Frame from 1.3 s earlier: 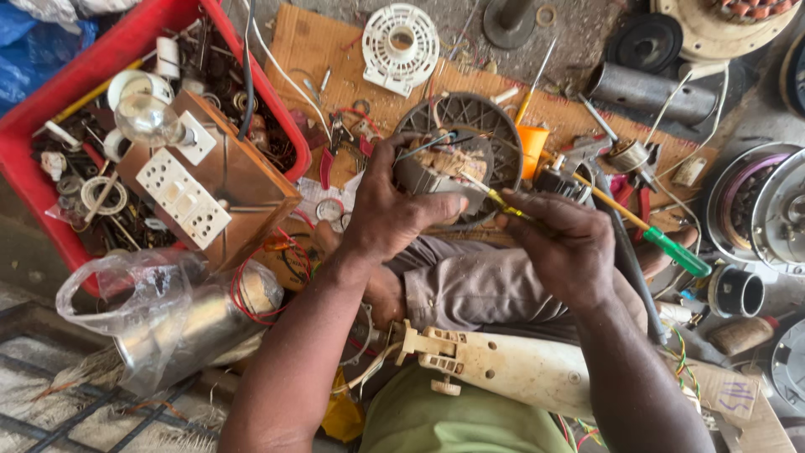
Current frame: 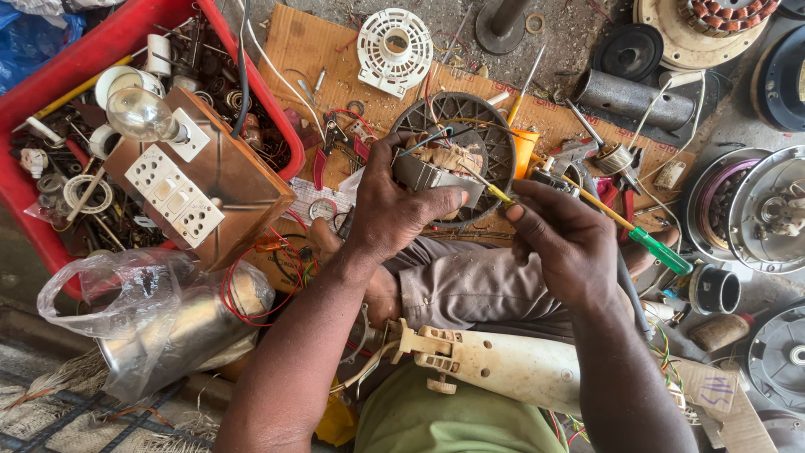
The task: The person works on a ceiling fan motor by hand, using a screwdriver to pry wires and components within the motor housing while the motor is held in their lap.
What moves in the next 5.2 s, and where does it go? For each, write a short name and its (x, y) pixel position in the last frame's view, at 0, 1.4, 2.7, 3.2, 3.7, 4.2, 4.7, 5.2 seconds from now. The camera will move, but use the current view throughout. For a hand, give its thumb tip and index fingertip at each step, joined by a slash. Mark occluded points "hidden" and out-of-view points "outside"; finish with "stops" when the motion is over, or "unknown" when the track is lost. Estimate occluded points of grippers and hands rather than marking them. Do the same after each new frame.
small yellow-handled screwdriver: (503, 196) (492, 202) (528, 157) (524, 155) (530, 158) (495, 215) (492, 220) (482, 211)
right hand: (517, 217)/(517, 191) (507, 218)/(500, 199) (480, 152)/(479, 148) (483, 148)/(479, 155) (494, 147)/(499, 125) (504, 234)/(501, 213) (509, 221)/(492, 206) (499, 212)/(485, 199)

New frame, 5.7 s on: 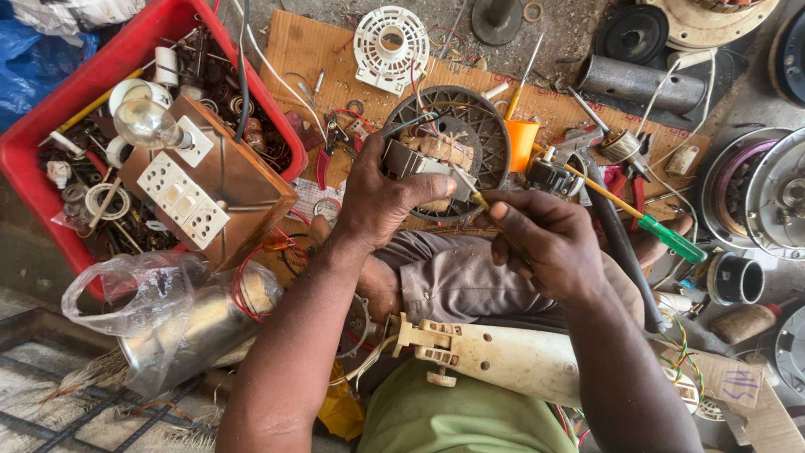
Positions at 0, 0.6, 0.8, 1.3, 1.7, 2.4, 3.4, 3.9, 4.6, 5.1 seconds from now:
small yellow-handled screwdriver: (484, 205) (485, 203) (484, 203) (484, 197) (486, 180) (487, 189) (501, 201) (491, 203) (493, 208) (498, 198)
right hand: (502, 211)/(490, 198) (503, 206)/(489, 193) (501, 204)/(486, 193) (500, 194)/(484, 184) (499, 189)/(490, 176) (504, 189)/(492, 190) (511, 203)/(499, 196) (506, 214)/(491, 198) (504, 208)/(490, 198) (514, 207)/(502, 192)

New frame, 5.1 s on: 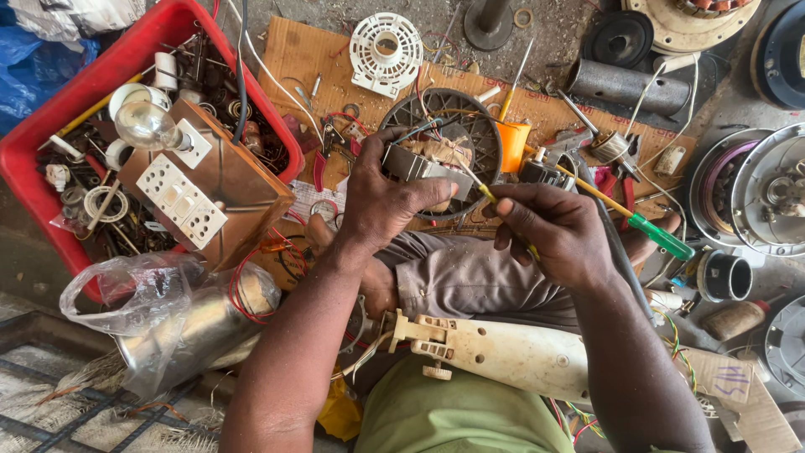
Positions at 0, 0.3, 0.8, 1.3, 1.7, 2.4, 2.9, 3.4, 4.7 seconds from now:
small yellow-handled screwdriver: (492, 199) (488, 198) (488, 204) (499, 265) (492, 192) (483, 193) (503, 192) (483, 192) (482, 192)
right hand: (507, 207)/(496, 193) (503, 205)/(491, 193) (504, 201)/(487, 194) (526, 285)/(510, 258) (504, 213)/(498, 191) (498, 198)/(486, 183) (519, 201)/(506, 182) (498, 200)/(486, 184) (492, 207)/(486, 189)

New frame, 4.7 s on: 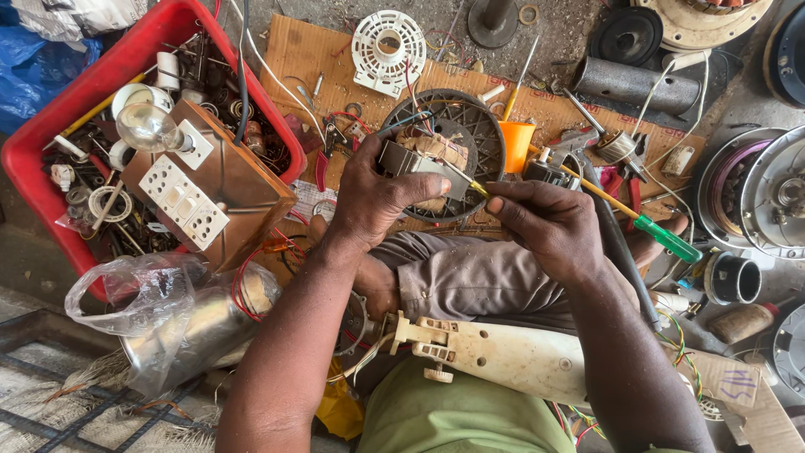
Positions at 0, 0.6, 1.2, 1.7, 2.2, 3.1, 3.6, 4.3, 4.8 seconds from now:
small yellow-handled screwdriver: (485, 193) (485, 187) (489, 183) (492, 187) (492, 189) (485, 200) (502, 199) (500, 202) (497, 208)
left hand: (437, 184)/(426, 135) (436, 185)/(425, 133) (433, 192)/(429, 138) (435, 192)/(430, 140) (438, 191)/(428, 139) (439, 193)/(432, 138) (440, 197)/(426, 139) (455, 208)/(426, 139) (451, 198)/(426, 139)
right hand: (496, 207)/(490, 189) (499, 196)/(491, 183) (502, 205)/(496, 181) (509, 203)/(503, 185) (509, 197)/(500, 181) (498, 212)/(485, 198) (520, 216)/(513, 194) (521, 212)/(510, 200) (519, 213)/(503, 216)

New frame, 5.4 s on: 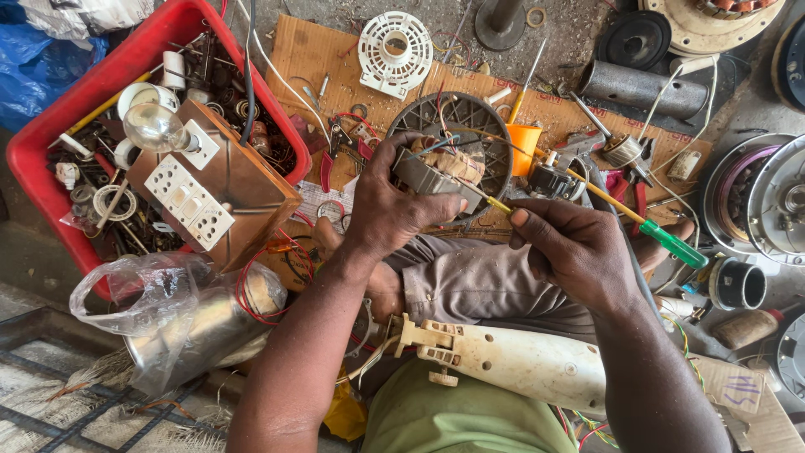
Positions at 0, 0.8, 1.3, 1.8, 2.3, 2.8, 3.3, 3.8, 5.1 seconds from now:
small yellow-handled screwdriver: (503, 208) (497, 199) (498, 196) (488, 200) (525, 200) (543, 170) (543, 187) (565, 194) (507, 206)
left hand: (457, 201)/(431, 141) (448, 197)/(434, 137) (443, 198)/(434, 139) (441, 201)/(428, 140) (473, 220)/(435, 145) (452, 210)/(438, 133) (458, 208)/(440, 132) (458, 195)/(443, 134) (459, 189)/(442, 132)
right hand: (524, 217)/(511, 214) (500, 219)/(505, 196) (499, 218)/(503, 190) (503, 210)/(495, 193) (490, 222)/(489, 196) (497, 173)/(493, 172) (483, 198)/(495, 177) (552, 212)/(560, 176) (524, 215)/(512, 195)

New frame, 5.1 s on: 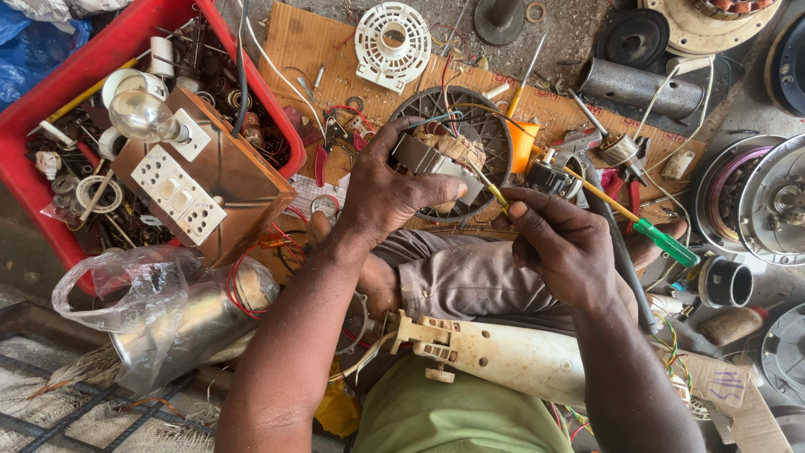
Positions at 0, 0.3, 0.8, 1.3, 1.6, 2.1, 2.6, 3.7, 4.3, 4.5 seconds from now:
small yellow-handled screwdriver: (503, 203) (480, 193) (472, 185) (484, 187) (483, 189) (488, 182) (491, 175) (510, 179) (507, 178) (496, 175)
left hand: (456, 186)/(440, 127) (451, 177)/(435, 132) (447, 175)/(433, 132) (447, 172)/(434, 123) (442, 172)/(432, 125) (443, 172)/(432, 127) (442, 173)/(429, 125) (442, 180)/(431, 129) stops
right hand: (520, 212)/(508, 192) (498, 201)/(483, 187) (480, 185)/(471, 199) (508, 183)/(500, 189) (498, 183)/(491, 193) (498, 194)/(495, 185) (498, 191)/(500, 174) (511, 197)/(518, 172) (505, 194)/(515, 170) (493, 192)/(505, 164)

